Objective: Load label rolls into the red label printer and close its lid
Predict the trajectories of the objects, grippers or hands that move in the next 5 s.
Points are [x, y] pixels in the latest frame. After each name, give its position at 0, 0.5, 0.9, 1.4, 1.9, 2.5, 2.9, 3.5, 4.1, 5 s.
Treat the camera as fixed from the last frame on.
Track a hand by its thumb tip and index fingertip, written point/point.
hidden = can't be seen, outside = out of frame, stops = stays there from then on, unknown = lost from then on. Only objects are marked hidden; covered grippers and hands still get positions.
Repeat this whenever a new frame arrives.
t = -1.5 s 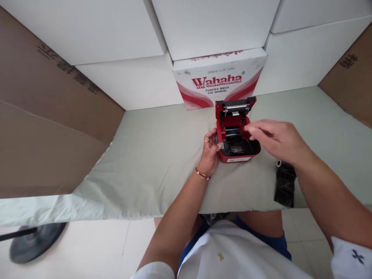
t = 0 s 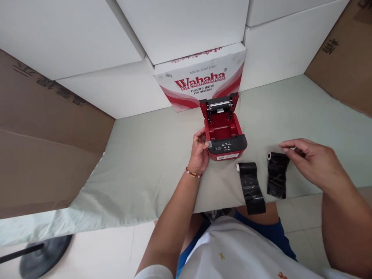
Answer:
black label roll with white core: [278, 164] [287, 169] [226, 128] [220, 132] [220, 132] hidden hidden hidden hidden hidden
left hand: [209, 141]/[206, 130] [209, 142]/[205, 130] [209, 149]/[200, 133] [227, 157]/[232, 144] [232, 157]/[236, 147] [234, 158]/[237, 147] [234, 160]/[237, 149] [227, 165]/[234, 155] [207, 149]/[201, 134] [211, 142]/[198, 119]
right hand: [280, 151]/[275, 148] [284, 174]/[267, 160] [229, 128]/[223, 121] [222, 127]/[218, 124] [234, 92]/[231, 86] [245, 128]/[233, 131] [244, 138]/[233, 135] [238, 148]/[229, 132] [238, 149]/[227, 144] [240, 147]/[231, 147]

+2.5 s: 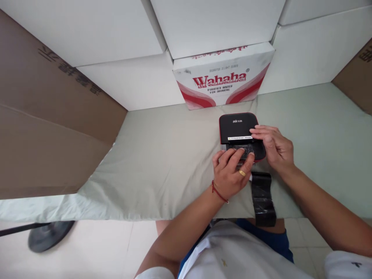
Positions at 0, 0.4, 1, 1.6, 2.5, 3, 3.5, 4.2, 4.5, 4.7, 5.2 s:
black label roll with white core: [261, 183] [261, 183] [261, 183] [261, 183] [261, 183] [261, 183] [261, 183] [253, 186] [268, 156] [243, 133] [236, 130]
black label roll with white core: hidden hidden hidden hidden hidden [236, 139] [259, 126] [292, 165] stops
left hand: [248, 167]/[254, 155] [249, 169]/[253, 157] [240, 172]/[249, 163] [221, 154]/[217, 137] [226, 147]/[213, 120] [224, 144]/[219, 127] [224, 144]/[219, 127] [224, 145]/[219, 128] [223, 144]/[219, 128] [221, 143]/[216, 130] [244, 166]/[249, 156]
right hand: [266, 136]/[251, 138] [263, 146]/[251, 141] [255, 157]/[247, 138] [256, 158]/[245, 151] [258, 156]/[248, 155] [243, 133]/[239, 135] [257, 130]/[254, 122] [258, 186]/[249, 179] [269, 161]/[260, 145] [245, 133]/[239, 128] [240, 129]/[234, 122]

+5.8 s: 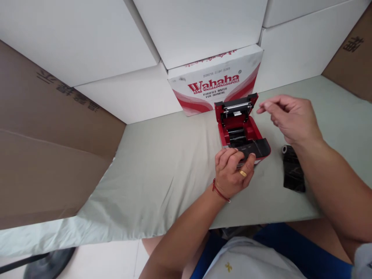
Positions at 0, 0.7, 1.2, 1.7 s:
left hand: [250, 166]/[261, 157] [248, 163]/[255, 158] [247, 164]/[253, 156] [224, 147]/[213, 129]
right hand: [262, 102]/[255, 106] [262, 134]/[246, 134] [259, 141]/[247, 137] [266, 155]/[250, 156]

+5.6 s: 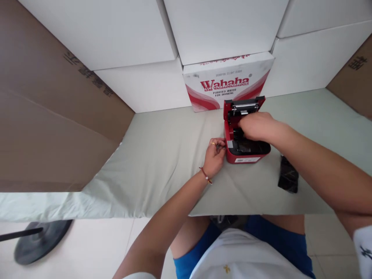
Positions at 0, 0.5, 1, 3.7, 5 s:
red label printer with black lid: [245, 137] [245, 140] [245, 139] [241, 153] [238, 147]
black label roll with white core: [238, 134] [239, 133] [240, 130] hidden [280, 157]
black label roll with white core: [289, 170] [289, 170] [289, 170] [309, 168] [239, 151]
left hand: [225, 148]/[223, 146] [224, 148]/[224, 145] [225, 147]/[225, 144] [220, 187]/[224, 182] [242, 178]/[254, 166]
right hand: [246, 132]/[242, 130] [246, 134]/[243, 129] [246, 130]/[243, 125] [302, 170]/[280, 151] [256, 108]/[247, 101]

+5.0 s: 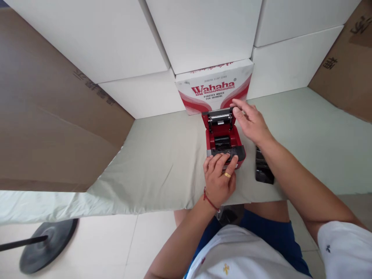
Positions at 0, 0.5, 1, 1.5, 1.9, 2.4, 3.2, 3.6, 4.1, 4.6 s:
black label roll with white core: [264, 160] [264, 160] [264, 160] [264, 160] [264, 160] [264, 160] [264, 160] [264, 160] [267, 148] [266, 155]
black label roll with white core: [223, 143] [223, 143] [223, 143] [223, 143] [223, 143] [223, 143] [242, 131] [258, 121] [245, 147] [245, 147]
left hand: [231, 169]/[239, 157] [233, 170]/[242, 157] [231, 171]/[240, 158] [213, 164]/[206, 151] [210, 150]/[203, 131] [212, 151]/[198, 130] [210, 151]/[206, 133] stops
right hand: [236, 106]/[230, 101] [241, 135]/[230, 135] [239, 143]/[230, 144] [236, 161]/[229, 158] [237, 160]/[230, 160] [242, 159]/[239, 163] unknown

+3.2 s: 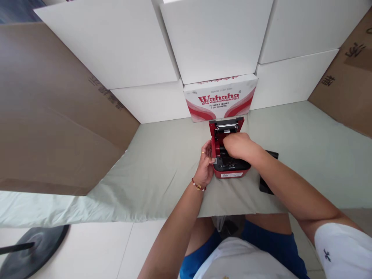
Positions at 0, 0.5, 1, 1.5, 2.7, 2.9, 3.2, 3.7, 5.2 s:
black label roll with white core: [270, 163] [270, 163] [270, 158] [274, 166] [227, 149] stops
black label roll with white core: [249, 142] [265, 133] [253, 157] stops
left hand: [215, 159]/[211, 141] [215, 159]/[212, 142] [215, 158]/[213, 142] [215, 158]/[212, 142] [211, 157]/[206, 146] [223, 175]/[223, 163] [227, 174]/[235, 168] [225, 174]/[232, 169] [217, 157]/[210, 135]

